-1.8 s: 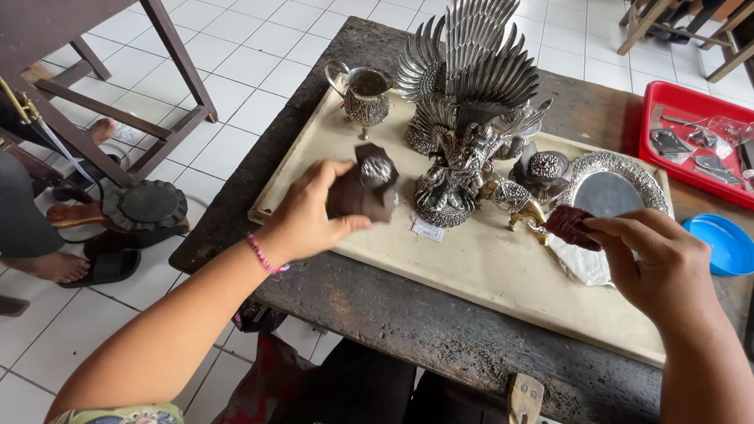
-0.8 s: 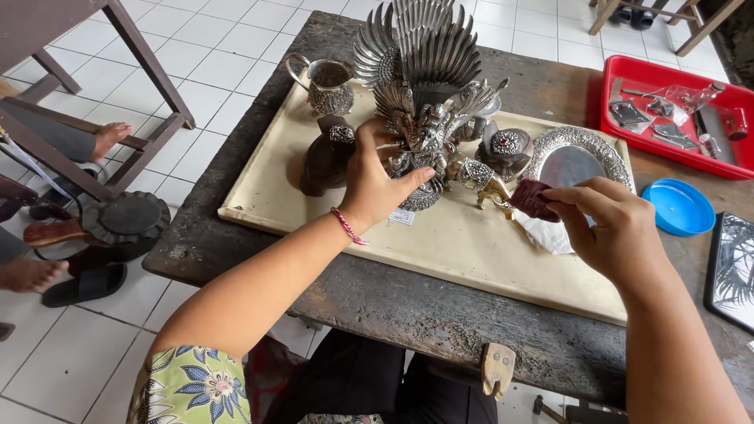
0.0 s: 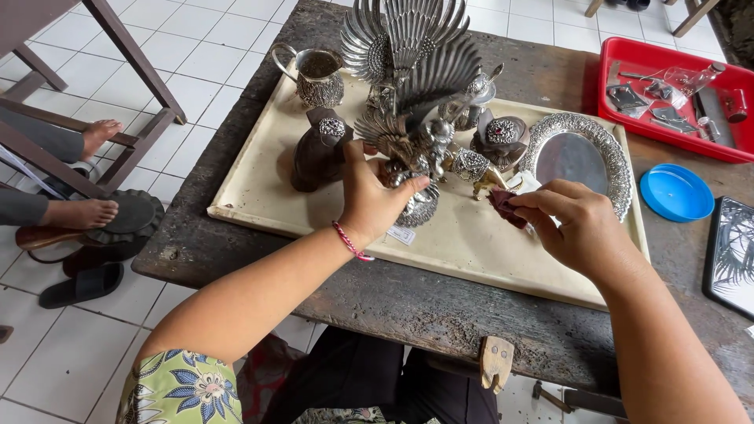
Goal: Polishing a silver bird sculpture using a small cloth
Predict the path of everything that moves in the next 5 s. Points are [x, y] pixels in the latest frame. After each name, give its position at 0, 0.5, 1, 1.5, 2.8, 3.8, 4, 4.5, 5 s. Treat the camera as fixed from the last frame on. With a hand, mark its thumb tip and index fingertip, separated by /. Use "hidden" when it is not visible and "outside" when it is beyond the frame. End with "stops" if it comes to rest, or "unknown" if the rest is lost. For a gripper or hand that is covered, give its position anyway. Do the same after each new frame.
dark silver winged bird sculpture: [415, 144] [471, 180] [479, 188] [479, 184] [479, 189] stops
small maroon polishing cloth: [508, 207] [488, 224] [503, 219] [504, 224] [471, 229] [503, 215] [459, 233] [469, 224] [481, 234]
left hand: [427, 181]/[381, 152] [479, 201]/[432, 171] [456, 241]/[426, 183] [468, 243]/[470, 178] [444, 240]/[455, 185] stops
right hand: [524, 205]/[513, 200] [503, 221]/[499, 221] [507, 237]/[507, 233] [503, 216]/[501, 219] [469, 239]/[469, 249] [507, 226]/[512, 237] [457, 242]/[457, 247] [460, 239]/[458, 244] [489, 236]/[485, 235]

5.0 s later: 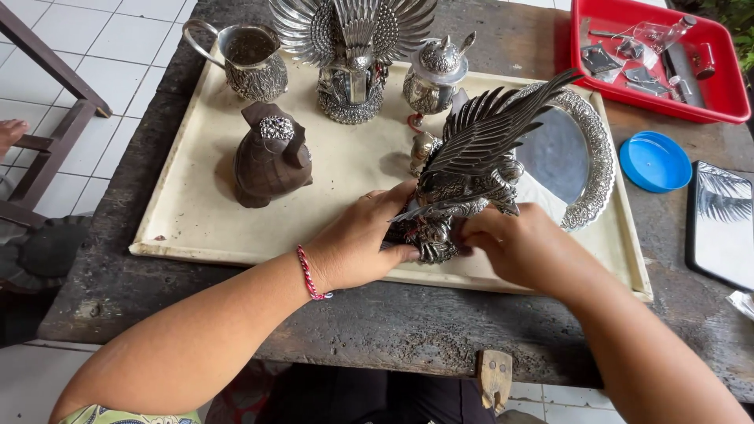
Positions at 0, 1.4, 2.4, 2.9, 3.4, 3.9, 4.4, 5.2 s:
small maroon polishing cloth: [461, 238] [449, 244] [436, 250] [457, 235] [458, 237] [500, 198] [485, 210] [486, 204]
left hand: [422, 254]/[428, 186] [425, 253]/[427, 188] [423, 256]/[429, 188] [447, 261]/[433, 185] [460, 249]/[427, 200] [426, 232]/[417, 224] [427, 231]/[417, 217] [427, 231]/[422, 215]
right hand: [469, 239]/[465, 239] [453, 240]/[445, 244] [449, 242]/[444, 251] [462, 218]/[476, 223] [460, 222]/[478, 229] [491, 206]/[496, 203] [470, 224]/[484, 217] [476, 208]/[491, 225]

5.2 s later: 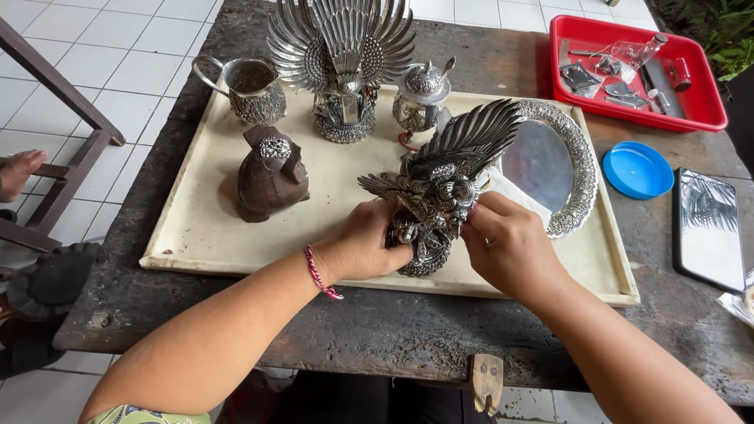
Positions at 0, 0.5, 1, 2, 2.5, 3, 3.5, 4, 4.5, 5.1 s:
small maroon polishing cloth: [470, 214] [448, 240] [438, 247] [441, 244] [443, 242] [444, 239] [454, 238] [464, 238] [473, 238] [448, 250]
left hand: [415, 240]/[411, 225] [415, 241]/[412, 220] [409, 254]/[407, 219] [410, 255]/[410, 215] [406, 262]/[418, 215] [412, 255]/[413, 216] stops
right hand: [461, 218]/[476, 234] [454, 236]/[477, 253] [449, 248]/[462, 258] [482, 229]/[503, 240] [446, 253]/[438, 246] [447, 236]/[464, 253] [469, 237]/[472, 245] [472, 244]/[470, 251] [473, 236]/[476, 239] [454, 256]/[453, 264]

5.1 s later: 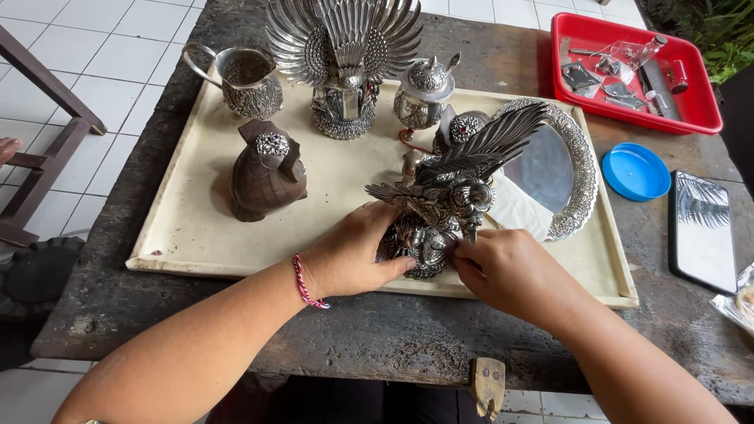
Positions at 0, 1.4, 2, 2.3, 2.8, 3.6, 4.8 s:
small maroon polishing cloth: [452, 253] [436, 262] [450, 253] [436, 264] [467, 250] [457, 250] [460, 250]
right hand: [458, 259]/[458, 268] [451, 269]/[450, 276] [457, 257]/[461, 266] [443, 269]/[444, 278] [473, 253]/[482, 260] [467, 254]/[465, 260] [471, 252]/[469, 259]

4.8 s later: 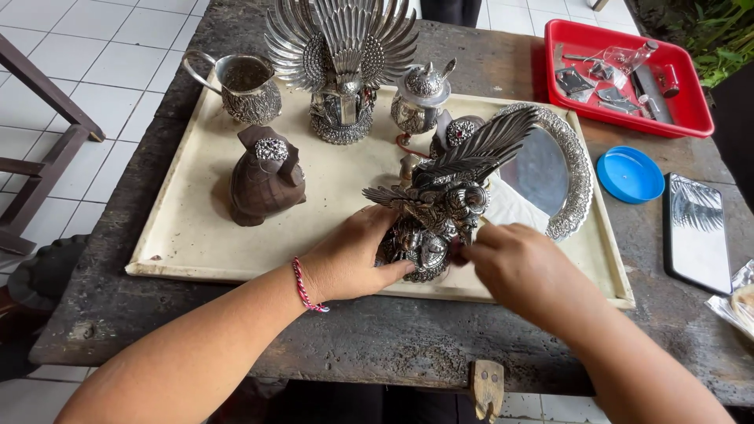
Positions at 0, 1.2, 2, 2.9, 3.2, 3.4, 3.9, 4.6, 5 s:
small maroon polishing cloth: [458, 252] [452, 247] hidden [450, 246] [447, 240] [440, 243] [437, 243] [449, 241] [442, 239]
left hand: [420, 263]/[415, 224] [420, 262]/[418, 221] [414, 264]/[414, 222] [438, 269]/[421, 209] [431, 256]/[417, 218] [424, 258]/[425, 223] [419, 259]/[416, 217] [420, 257]/[420, 222] [420, 256]/[420, 224]
right hand: [469, 253]/[467, 261] [465, 254]/[465, 256] [479, 243]/[483, 247] [452, 252]/[454, 254] [448, 248]/[443, 258] [448, 264]/[435, 248] [448, 257]/[436, 247] [449, 264]/[463, 257] [452, 268]/[445, 253]

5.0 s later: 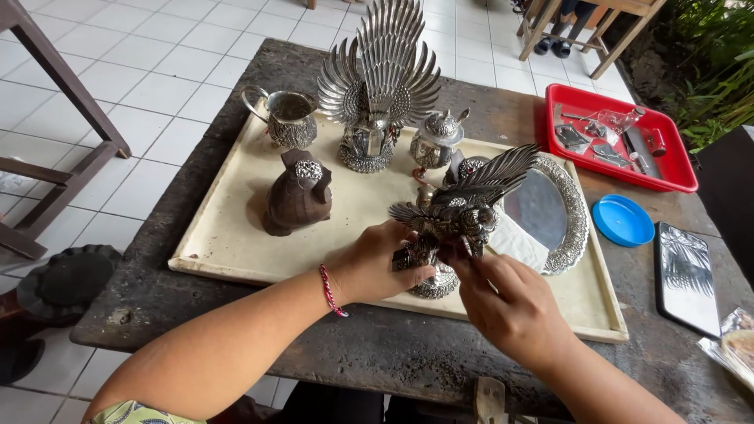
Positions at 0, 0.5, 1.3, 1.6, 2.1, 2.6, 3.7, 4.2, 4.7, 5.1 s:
small maroon polishing cloth: [454, 251] [490, 237] [502, 224] [502, 222] [502, 233] [493, 253] [516, 233] [487, 242] [487, 242] [480, 244]
left hand: [431, 270]/[432, 242] [434, 264]/[431, 239] [423, 263]/[417, 246] [421, 263]/[416, 247] [422, 267]/[411, 226] [423, 261]/[411, 207] [426, 261]/[416, 222] [431, 260]/[421, 221] [428, 262]/[418, 220] [425, 261]/[409, 221]
right hand: [462, 277]/[456, 262] [493, 249]/[477, 247] [511, 226]/[499, 226] [512, 218]/[500, 221] [513, 234]/[515, 216] [492, 255]/[479, 267] [516, 235]/[514, 228] [487, 241]/[483, 243] [499, 246]/[492, 253] [469, 252]/[469, 248]

